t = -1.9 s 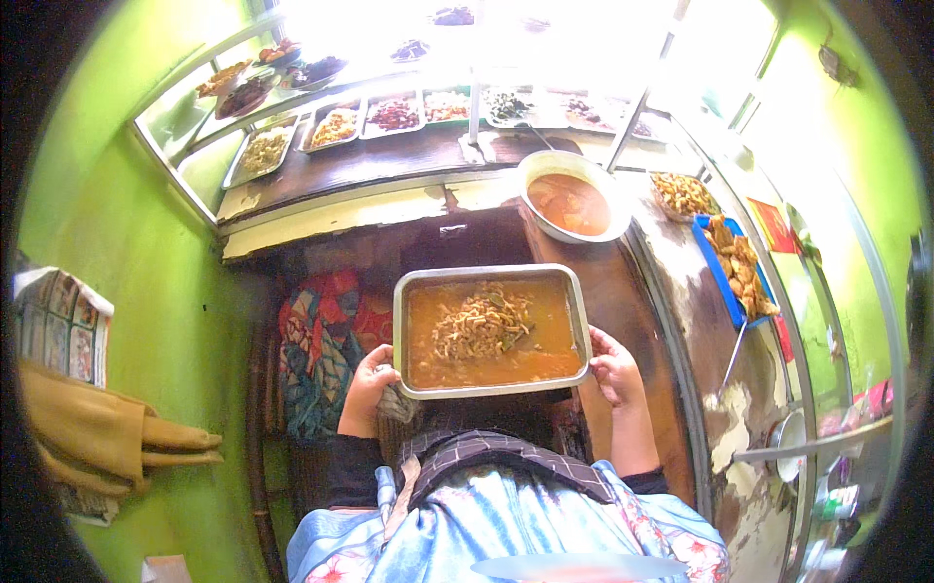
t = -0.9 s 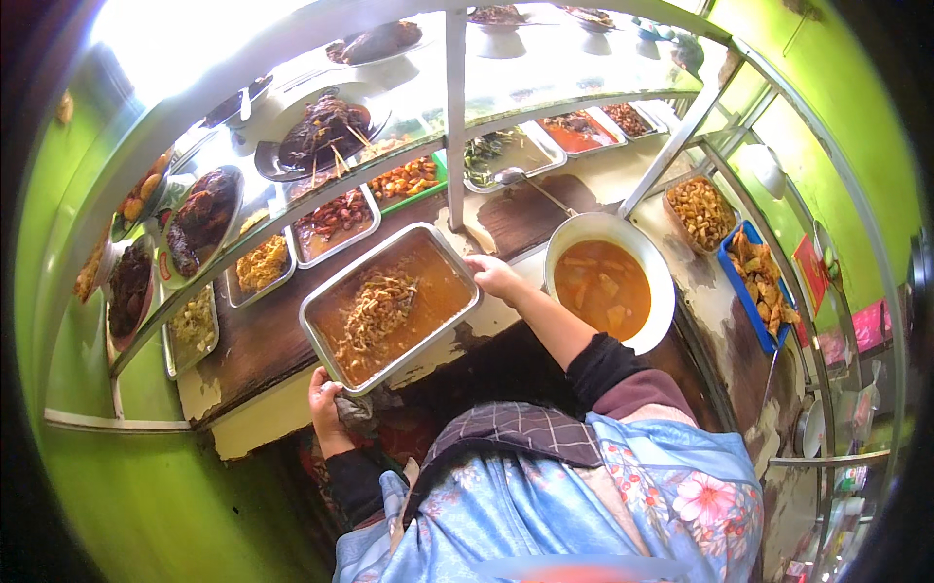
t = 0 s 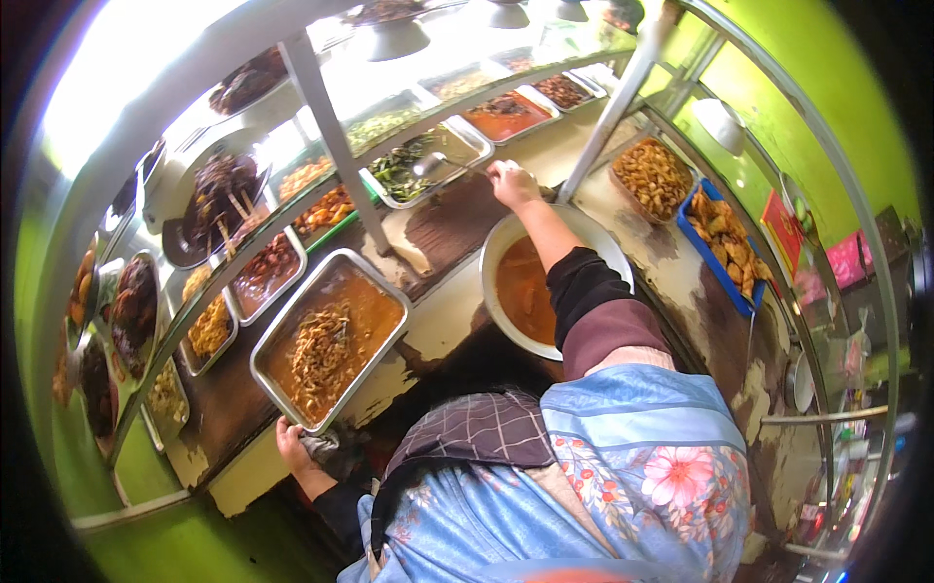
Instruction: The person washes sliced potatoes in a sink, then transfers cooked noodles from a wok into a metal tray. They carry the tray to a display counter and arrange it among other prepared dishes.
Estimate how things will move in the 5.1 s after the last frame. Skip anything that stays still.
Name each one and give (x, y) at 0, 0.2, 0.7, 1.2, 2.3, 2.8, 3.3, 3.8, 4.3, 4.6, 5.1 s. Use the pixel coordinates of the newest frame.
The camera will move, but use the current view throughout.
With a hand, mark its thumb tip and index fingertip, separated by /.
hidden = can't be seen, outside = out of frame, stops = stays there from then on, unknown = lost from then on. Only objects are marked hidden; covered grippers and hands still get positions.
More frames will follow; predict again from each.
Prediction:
metal ladle with wooden handle: (460, 166) (489, 145) (673, 226) (649, 254) stops
white bowl of orange curry: (533, 284) (533, 284) (533, 284) (533, 284) (533, 284) (533, 284) (533, 284) (533, 284) (561, 285) (574, 299) (600, 307)
right hand: (497, 180)/(493, 174) (533, 178)/(524, 164) (665, 266)/(669, 245) (665, 272)/(662, 254) (456, 208)/(453, 195) (458, 200)/(457, 200) (430, 157)/(429, 135) (648, 308)/(649, 316) (625, 332)/(621, 331) (638, 346)/(633, 345) (658, 356)/(658, 354)

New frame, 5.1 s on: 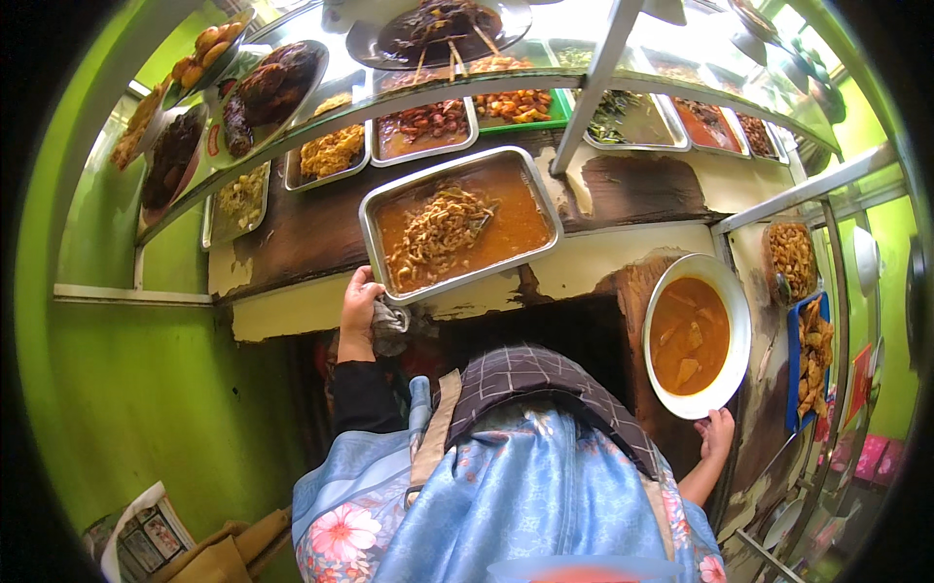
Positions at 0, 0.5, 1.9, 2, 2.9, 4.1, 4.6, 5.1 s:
metal tray of noodles in broth: (460, 223) (462, 223) (567, 235) (566, 235) (540, 257) (625, 218) stops
grey checked cloth: (390, 316) (399, 318) (488, 336) (486, 338) (458, 378) (551, 307) (418, 389) (550, 324)
left hand: (380, 285)/(381, 268) (383, 283)/(377, 251) (504, 301)/(487, 262) (502, 302)/(486, 262) (470, 335)/(454, 291) (576, 269)/(565, 228) (456, 351)/(449, 343) (569, 279)/(559, 248)
right hand: (712, 410)/(712, 408) (573, 210)/(566, 188) (656, 232)/(638, 210) (652, 230)/(635, 209) (632, 241)/(615, 216) (696, 208)/(689, 195) stops

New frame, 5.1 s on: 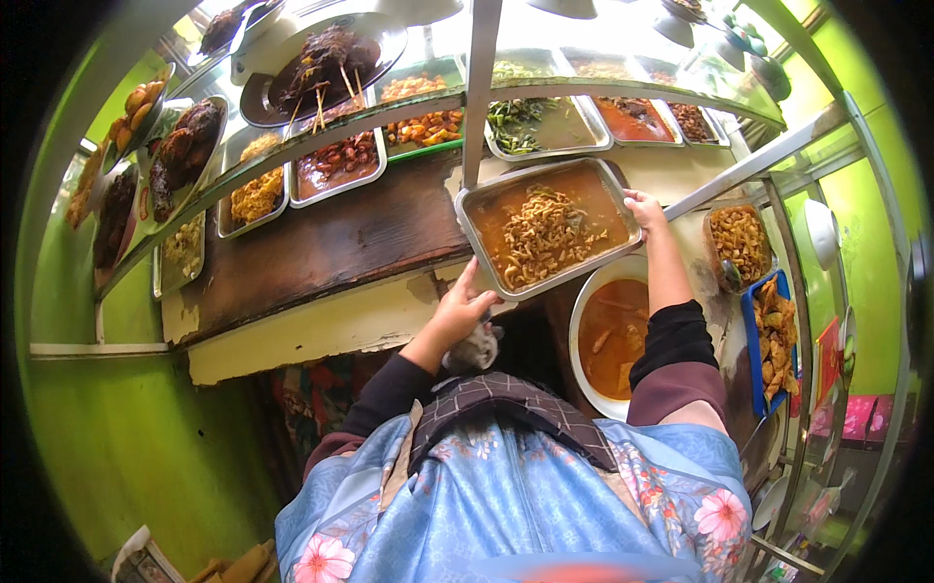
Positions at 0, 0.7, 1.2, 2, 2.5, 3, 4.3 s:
metal tray of noodles in broth: (550, 227) (568, 200) stops
grey checked cloth: (476, 345) (500, 304) (486, 308) (482, 358) (432, 330) (433, 366) (493, 400)
blue tray of fried pieces: (772, 341) (772, 341) (772, 341) (772, 341) (772, 341) (772, 341) (762, 396)
left hand: (489, 299)/(479, 268) (518, 251)/(498, 220) (510, 255)/(490, 234) (494, 372)/(510, 336) (422, 319)/(418, 286) (425, 360)/(408, 327) (499, 404)/(501, 367)
right hand: (624, 200)/(620, 190) (643, 201)/(642, 187) (653, 188)/(658, 173) (493, 372)/(502, 341) (680, 403)/(696, 388) (736, 440)/(747, 433) (763, 412)/(767, 404)

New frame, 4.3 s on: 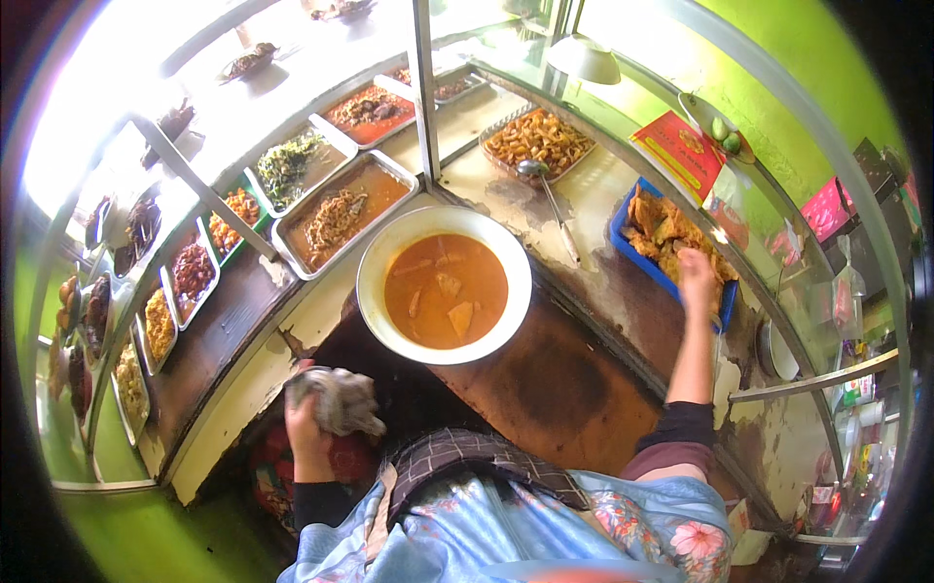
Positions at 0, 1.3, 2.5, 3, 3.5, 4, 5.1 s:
metal ladle with wooden handle: (553, 207) (701, 305) hidden (698, 318) stops
grey checked cloth: (339, 399) (555, 369) stops
metal tray of yellow shredded food: (158, 324) (158, 324) (159, 362) (171, 373) (212, 394) (450, 328) (634, 437)
left hand: (323, 394)/(315, 364) (223, 352)/(200, 337) (185, 388)/(176, 384) (182, 405)/(185, 410) (214, 467)/(217, 466) (372, 364)/(382, 340) (256, 298)/(255, 283)
right hand: (683, 263)/(683, 253) (692, 336)/(707, 325) (516, 322)/(510, 300) (522, 220)/(527, 200) (455, 274)/(452, 257) (593, 362)/(590, 347) (728, 421)/(741, 413)

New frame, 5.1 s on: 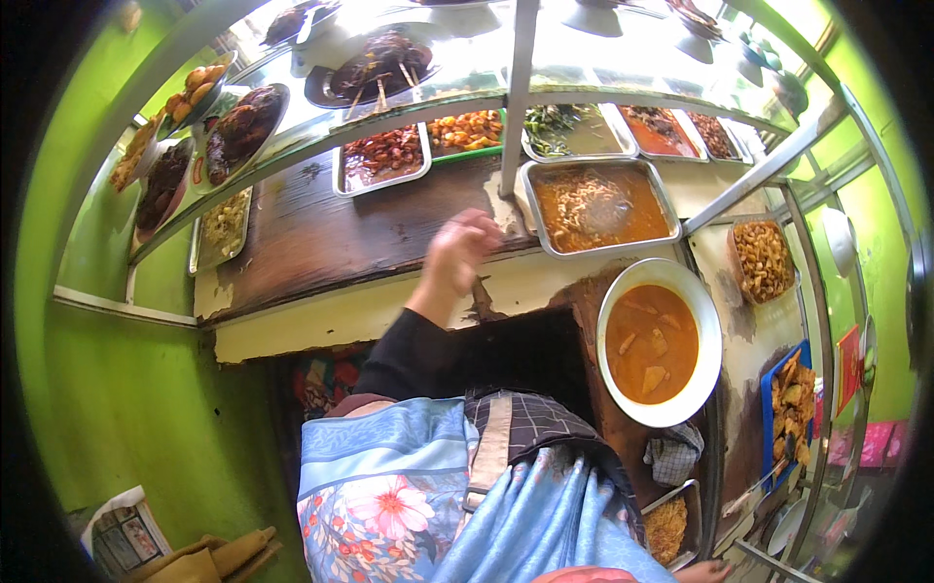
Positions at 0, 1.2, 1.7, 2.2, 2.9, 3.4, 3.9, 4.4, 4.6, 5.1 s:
metal tray of yellow shredded food: (668, 528) hidden hidden (678, 506) stops
green tray of diced orange food: (466, 133) (466, 133) (476, 132) (412, 162) (693, 455) (717, 458) (726, 459) (733, 451) stops
metal tray of red saucy food: (381, 156) (381, 156) (381, 156) (381, 156) (381, 156) (381, 156) (381, 156) (381, 156) (381, 156) (355, 167)
left hand: (479, 232)/(482, 213) (347, 232)/(341, 227) (359, 238)/(347, 230) (349, 235)/(342, 227) (342, 219)/(335, 212) (447, 215)/(446, 199) (418, 284)/(419, 276) (410, 285)/(410, 277) (353, 253)/(346, 243) (324, 205)/(321, 199)
right hand: (728, 557)/(738, 557) (465, 203)/(460, 188) (465, 133)/(461, 135) (420, 194)/(417, 197) (661, 529)/(662, 527) (701, 510)/(697, 507) (729, 499)/(735, 507) (777, 475)/(787, 471) (784, 446)/(794, 441) (765, 434)/(773, 421)

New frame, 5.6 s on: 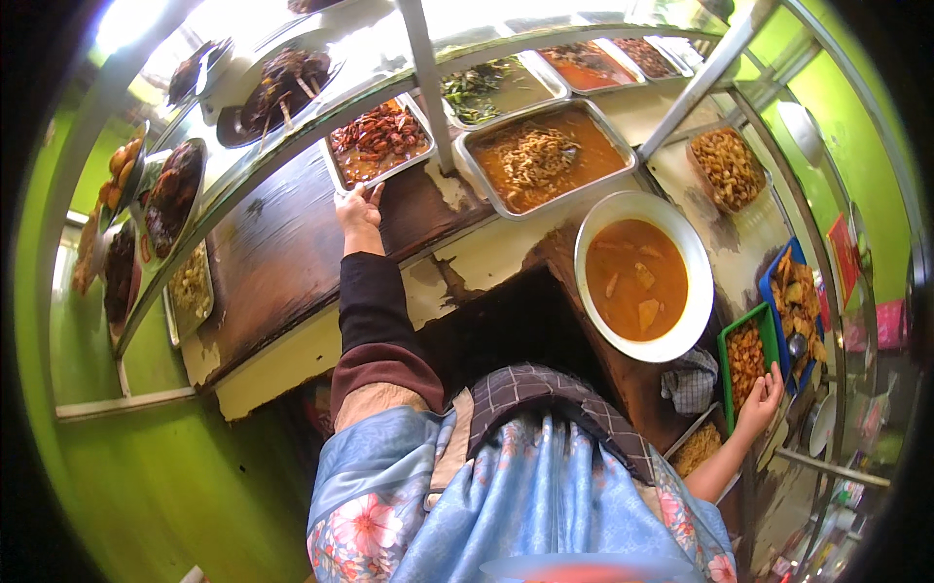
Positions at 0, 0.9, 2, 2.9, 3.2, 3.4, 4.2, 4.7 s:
metal tray of yellow shredded food: (698, 449) (698, 449) (701, 488) (329, 241) (301, 200) (317, 182) (322, 170) (322, 170)
metal tray of red saucy food: (378, 141) (399, 128) stops
left hand: (360, 184)/(346, 177) (334, 203)/(325, 203) (377, 238)/(377, 223) (361, 295)/(340, 290) (293, 248)/(293, 242) (288, 219)/(289, 210) (277, 214)/(277, 207) (306, 205)/(301, 189)
right hand: (765, 377)/(775, 361) (752, 505)/(757, 499) (732, 518)/(734, 510) (381, 258)/(382, 258) (454, 293)/(446, 284) (514, 303)/(506, 291) (507, 301)/(496, 290) (669, 275)/(660, 258)

